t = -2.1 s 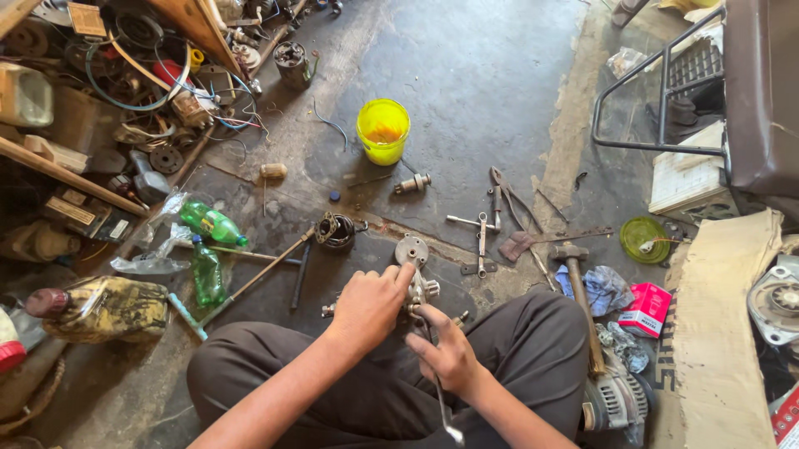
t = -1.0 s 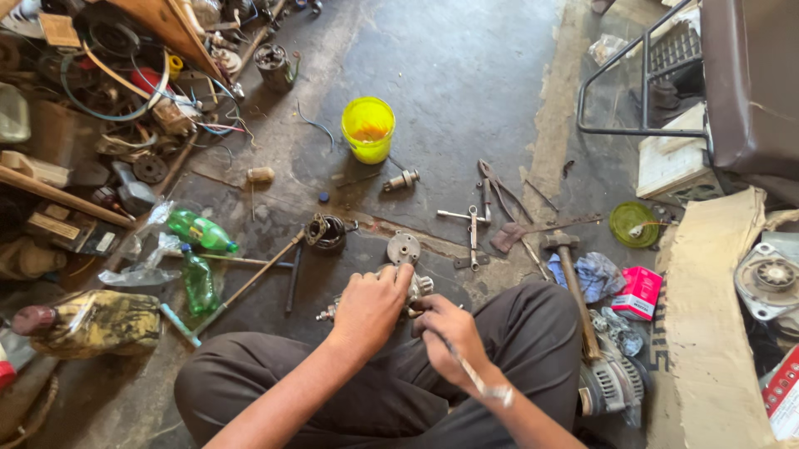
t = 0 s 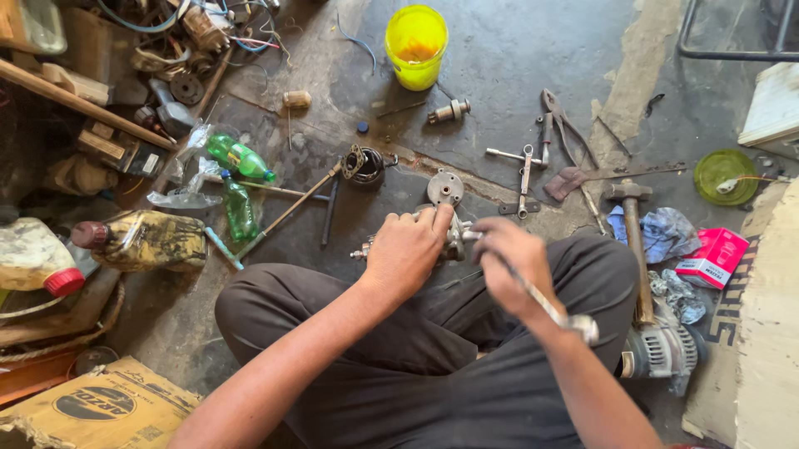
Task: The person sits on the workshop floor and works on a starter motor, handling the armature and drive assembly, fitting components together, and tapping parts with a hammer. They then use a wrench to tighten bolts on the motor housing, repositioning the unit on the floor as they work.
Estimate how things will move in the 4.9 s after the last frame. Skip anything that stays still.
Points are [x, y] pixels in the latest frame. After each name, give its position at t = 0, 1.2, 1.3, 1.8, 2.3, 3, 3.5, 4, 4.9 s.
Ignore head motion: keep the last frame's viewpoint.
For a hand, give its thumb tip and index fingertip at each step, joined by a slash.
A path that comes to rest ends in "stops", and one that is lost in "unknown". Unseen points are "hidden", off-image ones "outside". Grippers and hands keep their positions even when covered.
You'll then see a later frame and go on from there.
long silver ring wrench: [524, 284] [493, 323] [494, 265] [485, 322] [488, 260] [481, 258] [499, 312] [504, 317] [521, 286]
right hand: [488, 253]/[477, 253] [459, 270]/[451, 268] [458, 246]/[454, 251] [456, 274]/[448, 270] [455, 250]/[455, 249] [453, 248]/[445, 250] [462, 261]/[451, 260] [471, 269]/[459, 262] [479, 252]/[472, 253]

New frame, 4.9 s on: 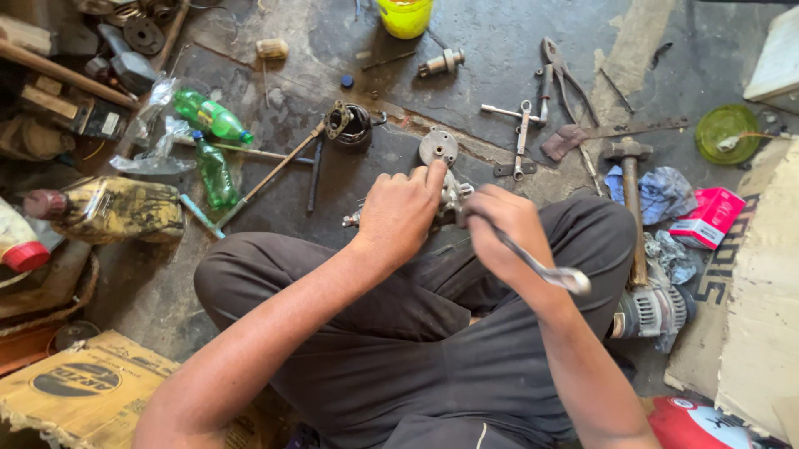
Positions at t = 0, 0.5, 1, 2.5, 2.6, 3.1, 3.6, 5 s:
long silver ring wrench: [518, 251] [524, 213] [497, 241] [507, 188] [497, 210] [481, 82] [457, 100] [466, 118]
left hand: [419, 205]/[431, 162] [433, 236]/[420, 184] [451, 216]/[427, 168] [417, 216]/[416, 190] [416, 212]/[416, 188] [415, 215]/[416, 187] [417, 214]/[421, 192] [425, 210]/[436, 175]
right hand: [475, 216]/[467, 217] [470, 189]/[465, 184] [455, 193]/[447, 179] [472, 177]/[470, 176] [470, 181]/[469, 179] [467, 91]/[478, 103] [449, 110]/[463, 110] [458, 114]/[465, 133]

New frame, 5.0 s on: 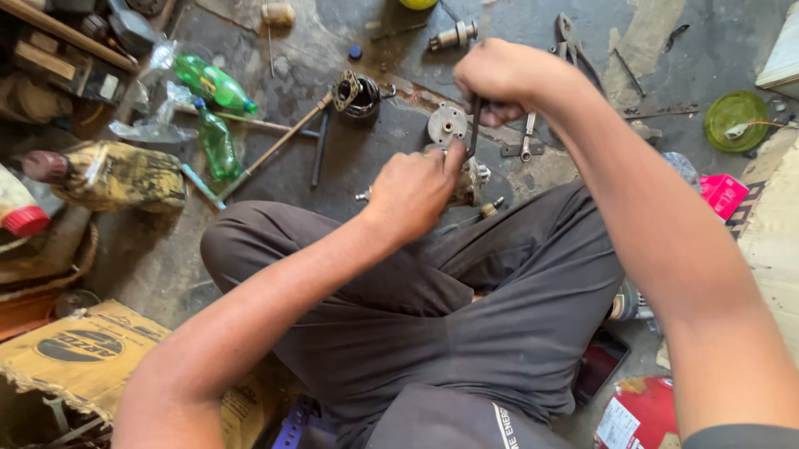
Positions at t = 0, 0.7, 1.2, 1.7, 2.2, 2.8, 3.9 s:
long silver ring wrench: [478, 94] [517, 190] [494, 129] [525, 96] [542, 190] [484, 211] [506, 88]
left hand: [433, 187]/[446, 152] [427, 188]/[446, 137] [425, 187]/[443, 140] [445, 193]/[456, 167] [468, 188]/[436, 130] [466, 196]/[451, 105] [475, 193]/[459, 132]
right hand: [471, 90]/[477, 109] [492, 169]/[498, 169] [470, 129]/[489, 135] [512, 94]/[508, 106] [516, 146]/[495, 165] [443, 173]/[471, 176] [483, 62]/[484, 121]

